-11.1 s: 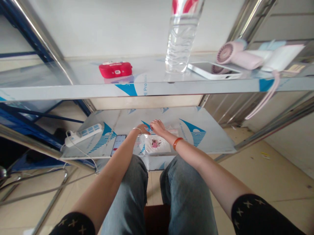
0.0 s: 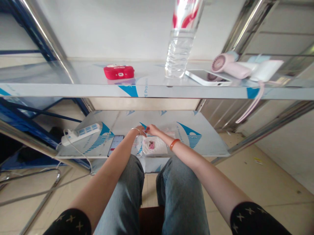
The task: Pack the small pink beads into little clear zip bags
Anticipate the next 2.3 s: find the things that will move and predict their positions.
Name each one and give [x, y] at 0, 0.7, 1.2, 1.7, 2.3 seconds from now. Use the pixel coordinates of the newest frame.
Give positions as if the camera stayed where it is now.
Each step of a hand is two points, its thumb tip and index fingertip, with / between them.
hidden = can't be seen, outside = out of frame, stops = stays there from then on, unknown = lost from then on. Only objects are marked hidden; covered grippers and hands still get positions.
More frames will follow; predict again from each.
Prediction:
left hand: [145, 137]/[145, 133] [148, 130]/[141, 129] [144, 130]/[145, 126] [142, 129]/[142, 128] [144, 129]/[144, 128]

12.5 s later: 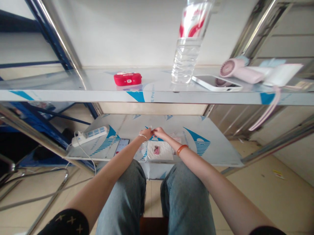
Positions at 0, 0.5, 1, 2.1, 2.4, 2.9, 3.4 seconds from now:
small clear zip bag: [152, 131] [153, 132] [153, 133] [154, 132] [154, 133] [154, 134] [151, 137]
right hand: [151, 129]/[153, 128] [151, 130]/[153, 131] [155, 133]/[155, 134] [152, 134]/[153, 131] [153, 136]/[153, 131] [157, 130]/[156, 130] [160, 149]/[160, 149]

